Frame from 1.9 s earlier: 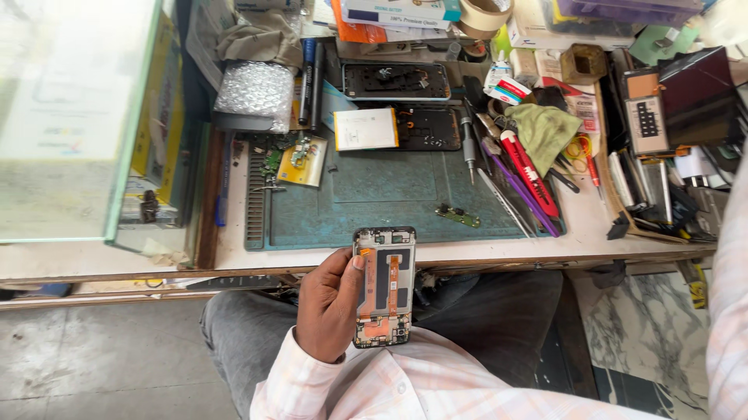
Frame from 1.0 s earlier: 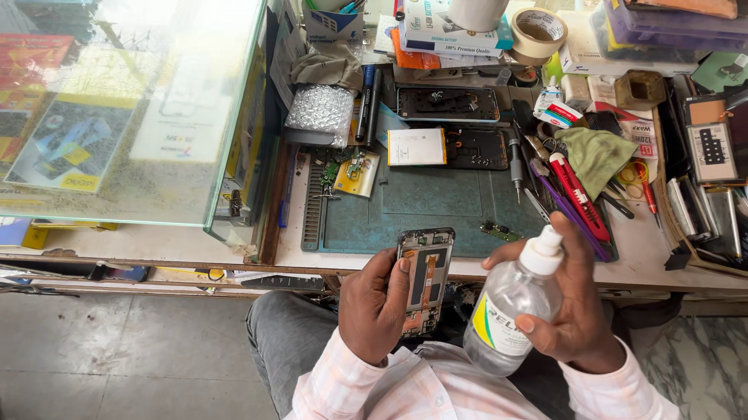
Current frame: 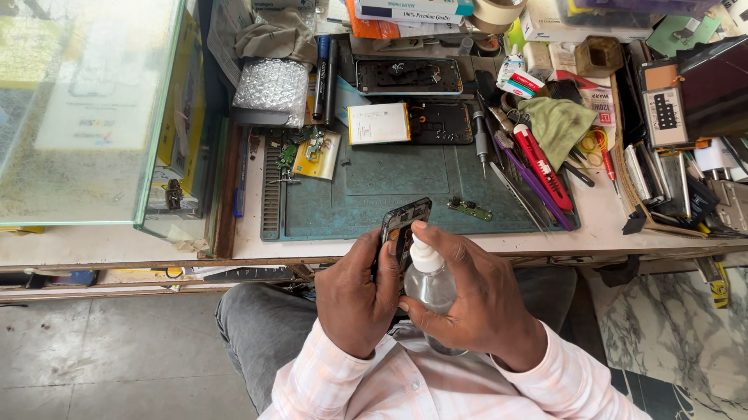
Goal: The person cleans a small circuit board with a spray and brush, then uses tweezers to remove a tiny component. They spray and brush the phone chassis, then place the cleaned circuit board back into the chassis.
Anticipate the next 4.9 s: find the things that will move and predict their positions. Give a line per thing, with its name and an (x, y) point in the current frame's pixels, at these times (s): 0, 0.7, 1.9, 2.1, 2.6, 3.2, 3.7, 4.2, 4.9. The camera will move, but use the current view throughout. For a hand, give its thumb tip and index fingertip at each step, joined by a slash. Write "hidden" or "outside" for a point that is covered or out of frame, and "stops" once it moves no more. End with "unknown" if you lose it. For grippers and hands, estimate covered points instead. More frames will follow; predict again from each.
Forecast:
open phone chassis: (401, 243) (401, 259) (406, 272) (400, 271) (395, 272) (393, 276) (396, 272) (397, 274) (404, 276)
clear spray bottle: (435, 292) (481, 269) hidden hidden hidden hidden hidden hidden hidden
purple brush: (534, 182) (534, 182) (534, 182) (534, 182) (534, 182) (534, 182) (534, 182) (522, 174) (468, 216)
left hand: (389, 243)/(389, 227) (383, 251)/(385, 239) (386, 251)/(394, 243) (378, 248)/(385, 240) (371, 256)/(382, 247) (369, 257)/(384, 255) (374, 252)/(384, 246) (376, 252)/(389, 252) (382, 255)/(390, 248)
right hand: (407, 303)/(426, 225) (460, 267)/(510, 190) outside (698, 75)/(742, 47) (525, 112)/(535, 88) (532, 150)/(539, 141) (524, 168)/(529, 163) (523, 171)/(528, 161) (468, 228)/(476, 216)

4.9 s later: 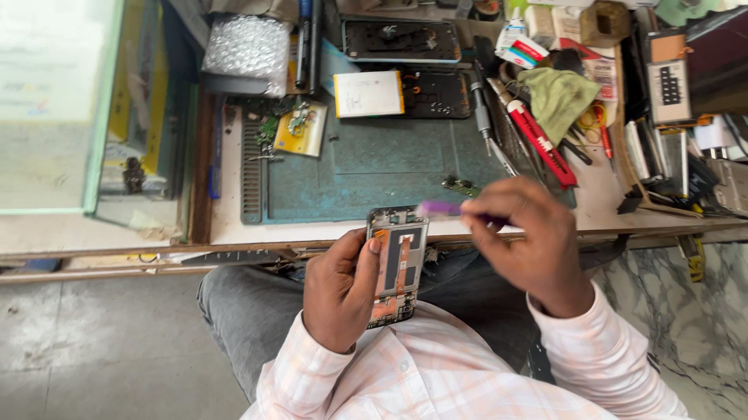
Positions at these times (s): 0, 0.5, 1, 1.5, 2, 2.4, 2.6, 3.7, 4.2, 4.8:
purple brush: (477, 215) (444, 242) (435, 233) (458, 232) (436, 236) (444, 238) (447, 234) (521, 180) (559, 148) (563, 151)
right hand: (466, 215)/(475, 202) (437, 244)/(440, 237) (435, 238)/(441, 228) (446, 236)/(452, 225) (439, 243)/(440, 231) (441, 243)/(444, 233) (441, 242)/(443, 232) (516, 184)/(524, 173) (541, 148)/(550, 142) (475, 192)/(479, 177)

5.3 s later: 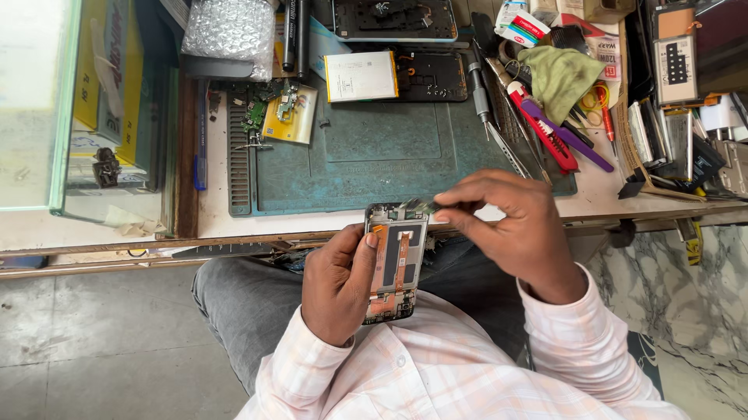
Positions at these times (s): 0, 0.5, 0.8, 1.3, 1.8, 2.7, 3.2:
small green circuit board: (423, 208) (402, 218) stops
right hand: (444, 216)/(446, 197) (418, 223)/(418, 206) (419, 221)/(416, 203) (425, 222)/(415, 204) (425, 221)/(415, 204) (417, 224)/(417, 206) (409, 222)/(408, 211)

